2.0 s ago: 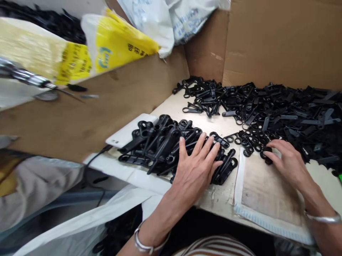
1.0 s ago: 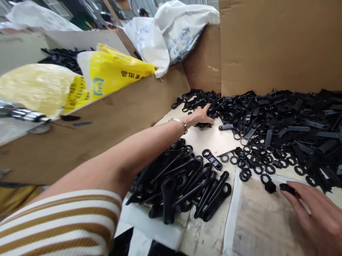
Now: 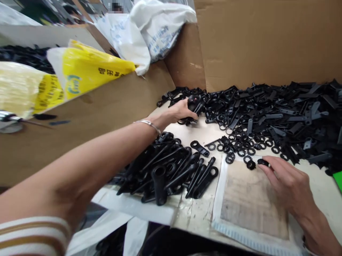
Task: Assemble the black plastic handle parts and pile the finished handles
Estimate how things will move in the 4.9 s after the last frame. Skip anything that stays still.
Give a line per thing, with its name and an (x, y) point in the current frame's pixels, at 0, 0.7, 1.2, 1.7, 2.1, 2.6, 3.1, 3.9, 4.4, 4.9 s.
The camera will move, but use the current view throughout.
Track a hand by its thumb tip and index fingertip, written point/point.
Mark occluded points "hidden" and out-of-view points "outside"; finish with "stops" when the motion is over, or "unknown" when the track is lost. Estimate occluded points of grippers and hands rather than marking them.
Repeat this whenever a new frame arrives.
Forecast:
black plastic handle with loop end: (196, 108) (213, 134) (239, 171) (233, 210) (235, 214) (240, 208) hidden hidden (178, 177) (178, 177)
black plastic handle with loop end: hidden hidden hidden hidden hidden hidden hidden hidden (229, 199) (226, 212)
small black plastic ring insert: (263, 163) (270, 159) (270, 160) (267, 192) (256, 207) (247, 200) hidden hidden hidden hidden
small black plastic ring insert: hidden hidden hidden hidden hidden hidden hidden (277, 172) (269, 182) (261, 192)
left hand: (200, 118)/(200, 103) (253, 141)/(251, 143) (248, 165)/(254, 158) (253, 210)/(252, 191) (252, 227)/(254, 198) (244, 219)/(257, 200) (237, 219)/(252, 205) (177, 168)/(188, 163) (233, 207)/(242, 202) (233, 232)/(240, 203)
right hand: (264, 167)/(263, 160) (269, 161)/(265, 155) (270, 160)/(267, 151) (262, 199)/(262, 184) (254, 213)/(252, 195) (246, 209)/(243, 193) (244, 209)/(237, 206) (272, 180)/(269, 175) (255, 185)/(251, 173) (261, 193)/(261, 188)

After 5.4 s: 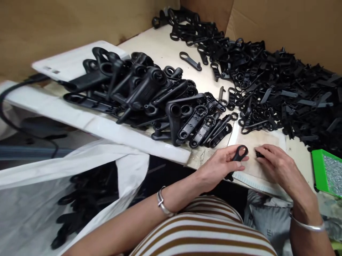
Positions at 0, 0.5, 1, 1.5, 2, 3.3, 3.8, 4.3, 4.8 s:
black plastic handle with loop end: (236, 160) (239, 157) (244, 156) hidden hidden (223, 135) (223, 135) (223, 135) hidden
black plastic handle with loop end: (255, 127) (255, 127) (255, 127) (255, 127) (255, 150) (236, 141) (240, 147) (246, 151) (227, 134)
small black plastic ring insert: (259, 153) (244, 151) (247, 156) hidden hidden hidden hidden hidden hidden
small black plastic ring insert: hidden hidden hidden hidden hidden (261, 135) (245, 142) (248, 151) hidden
left hand: (248, 167)/(249, 151) (245, 168)/(255, 151) (247, 163)/(250, 153) (236, 147)/(237, 139) (246, 143)/(246, 132) (243, 149)/(247, 140) (246, 158)/(255, 148) (248, 159)/(252, 148) (221, 140)/(237, 130)
right hand: (260, 158)/(255, 151) (246, 157)/(243, 148) (250, 160)/(245, 152) (261, 129)/(257, 120) (255, 157)/(248, 157) (262, 139)/(256, 132) (248, 150)/(244, 137) (253, 156)/(246, 145) (244, 130)/(239, 131)

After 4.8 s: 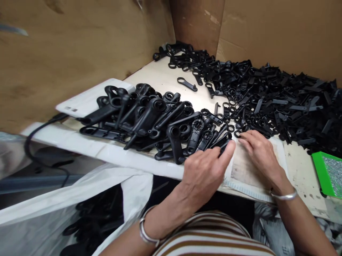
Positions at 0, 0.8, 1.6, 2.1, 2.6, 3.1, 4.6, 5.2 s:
black plastic handle with loop end: (223, 148) (202, 146) stops
black plastic handle with loop end: hidden (249, 117) (276, 138) (262, 165) (259, 166) (257, 163) (225, 157) (225, 157)
black plastic handle with loop end: hidden hidden hidden (260, 135) (260, 135) (260, 135) (245, 162) (248, 159)
small black plastic ring insert: (238, 134) (263, 157) (279, 157) (260, 158) (261, 157) (256, 157) hidden hidden
left hand: (218, 154)/(232, 142) (251, 134)/(251, 139) (263, 145)/(269, 135) (260, 167)/(253, 150) (263, 170)/(264, 153) (256, 172)/(262, 157) (253, 168)/(254, 161) (251, 169)/(251, 157)
right hand: (240, 141)/(236, 141) (263, 157)/(259, 156) (280, 157)/(271, 148) (260, 162)/(256, 152) (261, 160)/(257, 151) (259, 163)/(252, 153) (260, 154)/(250, 149) (263, 152)/(256, 154)

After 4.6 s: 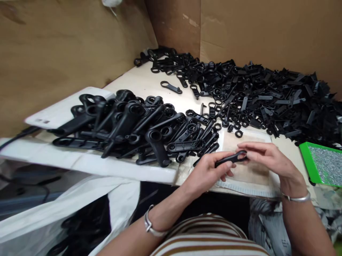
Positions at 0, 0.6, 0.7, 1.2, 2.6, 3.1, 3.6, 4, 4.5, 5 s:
black plastic handle with loop end: (231, 159) (234, 155) (232, 158) (229, 155) (222, 154) (217, 165) (208, 171) stops
small black plastic ring insert: hidden hidden hidden hidden hidden (244, 144) (254, 145) (263, 148) (247, 148) (246, 151)
left hand: (237, 163)/(240, 157) (234, 165)/(236, 153) (235, 166)/(238, 154) (234, 166)/(237, 145) (215, 162)/(222, 148) (217, 148)/(214, 146) (236, 114)/(233, 116) (259, 146)/(247, 142) (253, 165)/(259, 148) (241, 167)/(249, 149)
right hand: (244, 150)/(236, 145) (250, 147)/(244, 150) (250, 146)/(244, 147) (247, 155)/(242, 147) (234, 141)/(230, 141) (243, 144)/(244, 144) (254, 149)/(250, 141) (261, 155)/(262, 143) (248, 153)/(245, 143) (246, 158)/(244, 146)

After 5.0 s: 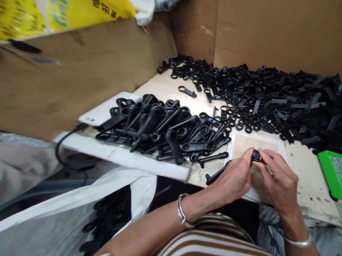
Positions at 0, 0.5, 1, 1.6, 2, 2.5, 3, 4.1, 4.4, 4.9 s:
black plastic handle with loop end: (254, 156) (255, 161) (249, 163) (248, 164) (247, 163) (242, 161) stops
small black plastic ring insert: (256, 156) (257, 161) (255, 160) (253, 161) (251, 159) (247, 159) (247, 158) (246, 156) (244, 158) hidden
left hand: (251, 172)/(259, 153) (248, 177)/(260, 158) (254, 174)/(263, 158) (252, 174)/(262, 165) (251, 176)/(256, 163) (245, 169)/(251, 152) (242, 171)/(249, 151) (244, 172)/(252, 154) (245, 169)/(252, 152) (239, 164)/(245, 150)
right hand: (257, 163)/(255, 150) (257, 169)/(258, 156) (253, 166)/(251, 153) (255, 169)/(250, 155) (253, 168)/(250, 157) (257, 170)/(260, 158) (246, 167)/(249, 154) (245, 161)/(247, 153) (248, 164)/(246, 154) (245, 158)/(237, 163)

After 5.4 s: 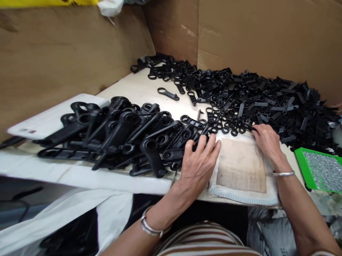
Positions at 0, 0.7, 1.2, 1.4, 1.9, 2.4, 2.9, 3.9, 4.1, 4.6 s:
black plastic handle with loop end: (217, 162) (200, 161) (200, 161) (200, 161) (200, 161) (200, 161) (200, 161) (200, 161) (200, 161) hidden
black plastic handle with loop end: hidden (229, 158) (221, 155) (223, 160) (226, 161) (233, 169) (216, 151) hidden hidden hidden
black plastic handle with loop end: hidden hidden hidden hidden hidden hidden hidden (254, 184) (248, 173) (224, 159)
small black plastic ring insert: hidden hidden (247, 134) (243, 149) (230, 155) (239, 167) hidden hidden hidden hidden
left hand: (212, 151)/(220, 143) (233, 162)/(237, 156) (224, 162)/(229, 150) (230, 165)/(232, 149) (232, 170)/(237, 156) (235, 173)/(242, 161) (210, 160)/(218, 147) (240, 184)/(255, 174) (236, 179)/(247, 171) (230, 163)/(230, 147)
right hand: (255, 131)/(252, 128) (245, 142)/(239, 139) (245, 137)/(243, 131) (243, 152)/(240, 143) (231, 161)/(228, 153) (239, 168)/(231, 156) (225, 129)/(221, 130) (256, 175)/(245, 173) (247, 147)/(242, 146) (241, 143)/(240, 150)

